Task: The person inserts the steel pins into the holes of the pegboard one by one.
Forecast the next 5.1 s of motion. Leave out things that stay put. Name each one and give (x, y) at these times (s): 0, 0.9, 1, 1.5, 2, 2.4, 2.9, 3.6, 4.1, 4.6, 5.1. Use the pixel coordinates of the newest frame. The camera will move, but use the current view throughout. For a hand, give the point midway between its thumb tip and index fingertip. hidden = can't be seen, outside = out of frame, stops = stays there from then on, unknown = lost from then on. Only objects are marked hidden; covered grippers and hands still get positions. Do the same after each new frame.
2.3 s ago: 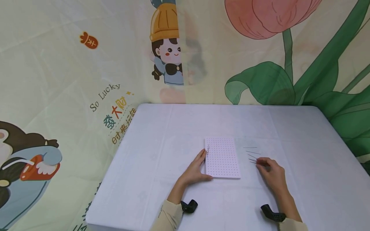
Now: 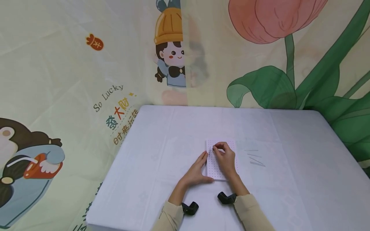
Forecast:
right hand: (214, 146) (208, 146) (208, 146) (208, 146) (208, 146) (211, 144) (234, 147) (258, 162) (260, 163) (258, 164) (256, 167)

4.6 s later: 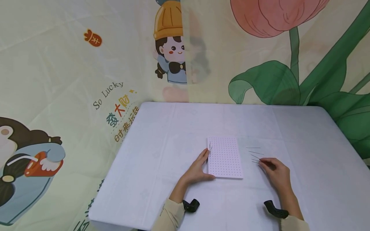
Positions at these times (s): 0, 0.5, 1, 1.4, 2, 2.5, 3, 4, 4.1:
thin steel pin: (256, 161) (257, 163) (257, 164) (257, 160) (241, 151) (219, 145) (210, 144) stops
right hand: (260, 162) (258, 165) (258, 165) (257, 161) (244, 147) (221, 140) (210, 140) (208, 142) (208, 142)

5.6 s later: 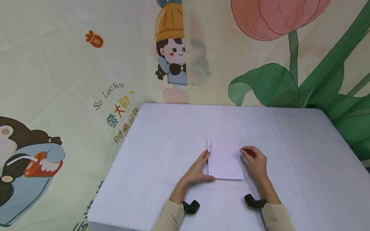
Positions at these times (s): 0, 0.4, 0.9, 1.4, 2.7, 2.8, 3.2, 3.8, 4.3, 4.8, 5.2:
thin steel pin: (258, 163) (258, 163) (258, 163) (258, 162) (239, 149) (234, 146) (215, 140) (210, 141) stops
right hand: (240, 150) (254, 159) (258, 162) (258, 164) (240, 146) (234, 143) (217, 137) (211, 139) stops

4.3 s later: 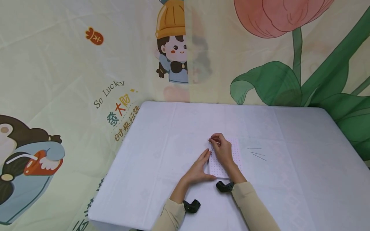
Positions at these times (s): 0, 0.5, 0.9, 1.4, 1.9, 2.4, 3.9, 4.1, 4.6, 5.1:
thin steel pin: (260, 157) (260, 157) (260, 157) (260, 157) (260, 157) hidden (257, 155) (255, 153) (236, 145) (218, 139)
right hand: (211, 138) (210, 139) (210, 140) (210, 139) (219, 139) (256, 148) (257, 154) (254, 150) (240, 139) (223, 133)

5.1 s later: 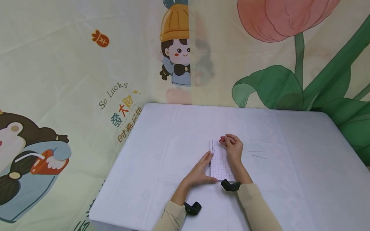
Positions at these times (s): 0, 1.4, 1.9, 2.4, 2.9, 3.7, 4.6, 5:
thin steel pin: (220, 141) (213, 142) (213, 142) (213, 143) hidden hidden hidden hidden
thin steel pin: (259, 157) (259, 157) (259, 157) (259, 157) (259, 157) (259, 155) (260, 155) (253, 148)
right hand: (225, 135) (211, 139) (212, 140) (216, 138) (252, 137) (258, 155) (259, 155) (252, 147)

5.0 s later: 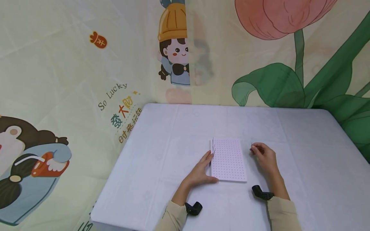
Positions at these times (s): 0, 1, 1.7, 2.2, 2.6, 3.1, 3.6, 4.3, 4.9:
thin steel pin: (252, 148) (214, 138) stops
thin steel pin: (256, 150) (256, 150) (256, 150) (256, 150) (256, 150) (256, 150) (256, 150) (257, 149) (253, 141)
right hand: (251, 147) (215, 135) (211, 137) (212, 138) (213, 135) (236, 130) (256, 142) (256, 150) (251, 142)

